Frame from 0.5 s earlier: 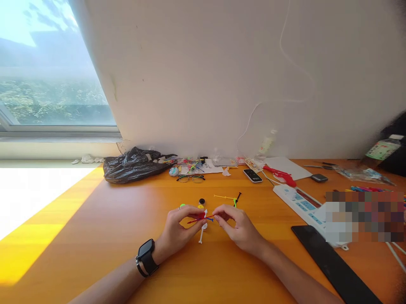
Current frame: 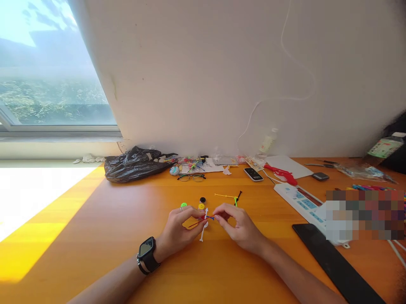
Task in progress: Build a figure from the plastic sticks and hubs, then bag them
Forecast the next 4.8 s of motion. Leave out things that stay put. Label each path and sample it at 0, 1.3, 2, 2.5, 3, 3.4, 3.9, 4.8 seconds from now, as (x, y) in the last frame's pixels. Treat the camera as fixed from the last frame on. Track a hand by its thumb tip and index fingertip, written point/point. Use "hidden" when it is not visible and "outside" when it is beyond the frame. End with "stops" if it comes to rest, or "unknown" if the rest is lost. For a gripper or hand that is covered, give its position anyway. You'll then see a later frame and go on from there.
red hub with arrow stick: (201, 220) (204, 215) (188, 192) (182, 188) (190, 201) (196, 215) (199, 223) (197, 223)
left hand: (206, 222)/(209, 219) (206, 212)/(206, 212) (188, 192)/(189, 191) (179, 187)/(180, 188) (190, 200)/(189, 202) (198, 211)/(197, 218) (201, 220)/(201, 222) (185, 200)/(188, 198)
right hand: (216, 217)/(213, 219) (224, 212)/(218, 201) (231, 206)/(234, 231) (230, 204)/(233, 229) (228, 205)/(232, 229) (227, 206)/(232, 229) (223, 208)/(230, 230) (239, 194)/(229, 218)

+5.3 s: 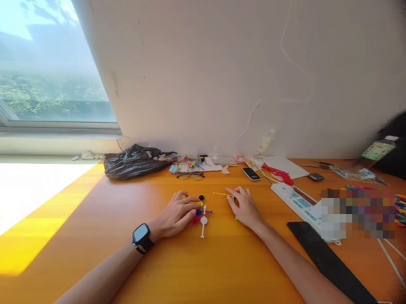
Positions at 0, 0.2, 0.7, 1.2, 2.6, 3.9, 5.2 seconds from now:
yellow round hub: (200, 203) (197, 202) (192, 204) (187, 192) (195, 197) (202, 213) (204, 214)
yellow arrow stick: (223, 194) (222, 196) (225, 202) (228, 192) (222, 191) (203, 214) (204, 217)
left hand: (199, 212)/(208, 211) (197, 208)/(202, 213) (193, 204)/(199, 205) (186, 194)/(188, 192) (198, 202)/(196, 195) (207, 218)/(207, 213) (204, 213)/(206, 209)
right hand: (229, 195)/(225, 189) (227, 198)/(222, 194) (229, 198)/(225, 201) (231, 192)/(230, 194) (225, 197)/(224, 194) (212, 214)/(209, 214) (219, 211)/(214, 202)

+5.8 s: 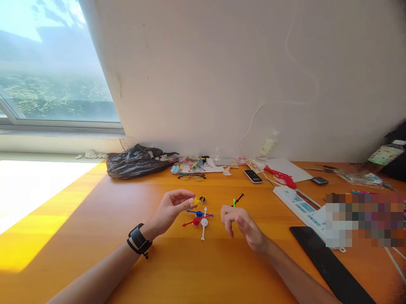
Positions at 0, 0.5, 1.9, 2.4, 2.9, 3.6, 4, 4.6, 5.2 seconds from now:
yellow round hub: (195, 201) (177, 182) (175, 181) (176, 181) (176, 181) (183, 183) (197, 194) (194, 189) (194, 189)
yellow arrow stick: (196, 201) (177, 182) (175, 181) (176, 181) (176, 181) (183, 183) (198, 194) (194, 189) (194, 189)
left hand: (194, 201)/(194, 198) (174, 182)/(174, 179) (158, 175)/(172, 178) (162, 176)/(174, 178) (161, 175)/(174, 176) (166, 177)/(179, 178) (175, 182)/(191, 186) (171, 181)/(189, 184) (171, 181)/(188, 184)
right hand: (235, 215)/(235, 240) (231, 213)/(228, 236) (227, 211)/(225, 233) (226, 213)/(224, 234) (225, 213)/(225, 233) (223, 212)/(215, 219) (230, 199)/(215, 191) (239, 195)/(228, 221) (235, 195)/(219, 210)

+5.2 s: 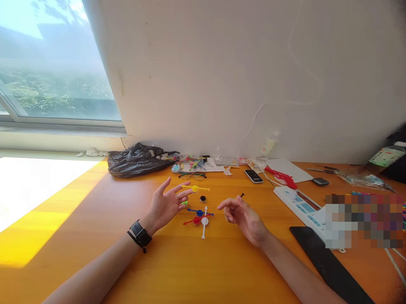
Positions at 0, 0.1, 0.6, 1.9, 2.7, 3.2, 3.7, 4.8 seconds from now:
yellow round hub: (195, 188) (197, 191) (201, 196) (201, 189) (196, 185) (197, 186) (199, 189) (204, 215)
yellow arrow stick: (195, 188) (197, 191) (202, 197) (201, 189) (197, 185) (197, 186) (199, 189) (204, 215)
left hand: (173, 179)/(190, 182) (175, 181)/(192, 184) (179, 183)/(196, 188) (175, 182)/(193, 184) (171, 179)/(189, 180) (172, 180)/(190, 181) (173, 181)/(191, 183) (185, 187)/(204, 199)
right hand: (236, 194)/(220, 209) (236, 195)/(219, 204) (236, 195)/(218, 200) (234, 199)/(215, 211) (237, 195)/(218, 208) (236, 195)/(217, 205) (238, 193)/(219, 201) (240, 191)/(222, 191)

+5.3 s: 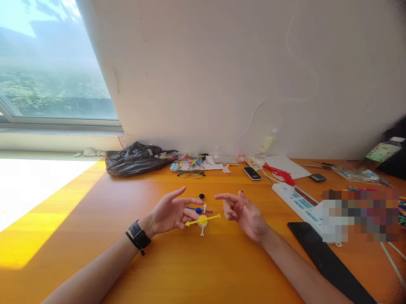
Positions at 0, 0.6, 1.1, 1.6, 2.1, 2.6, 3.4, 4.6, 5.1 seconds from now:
yellow round hub: (202, 220) (201, 208) (194, 199) (187, 191) (186, 192) (185, 199) (182, 199) (186, 212) (187, 214)
yellow arrow stick: (203, 220) (201, 208) (194, 199) (187, 191) (186, 192) (186, 200) (182, 199) (184, 213) (186, 215)
left hand: (187, 189)/(204, 204) (182, 184)/(198, 195) (176, 179)/(192, 188) (170, 175)/(183, 182) (175, 181)/(183, 183) (186, 200)/(186, 189) (180, 203)/(181, 196) (187, 212)/(182, 211) (189, 215)/(186, 215)
right hand: (237, 190)/(219, 200) (244, 186)/(247, 218) (246, 185)/(246, 217) (250, 184)/(246, 217) (249, 184)/(245, 217) (249, 185)/(245, 218) (248, 184)/(242, 218) (245, 185)/(237, 218) (244, 186)/(235, 219)

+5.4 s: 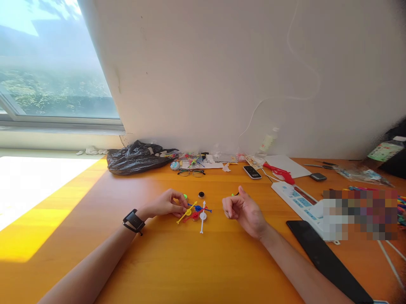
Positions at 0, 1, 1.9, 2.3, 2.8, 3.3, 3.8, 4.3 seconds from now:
green round hub: (185, 197) (184, 195) (184, 191) (185, 189) (194, 183) (200, 188) (200, 191) (202, 193)
green arrow stick: hidden (232, 206) (231, 200) (232, 196) (222, 187) (205, 184) (198, 193) (202, 194)
left hand: (190, 213)/(188, 211) (184, 198)/(187, 194) (185, 193)/(185, 191) (190, 192)/(187, 188) (197, 186)/(195, 178) (205, 196)/(201, 187) (205, 198)/(201, 190) (206, 198)/(203, 192)
right hand: (241, 185)/(234, 216) (231, 197)/(233, 199) (229, 195)/(228, 201) (230, 195)/(231, 197) (220, 190)/(222, 181) (209, 189)/(205, 185) (205, 195)/(203, 196) (206, 194)/(205, 198)

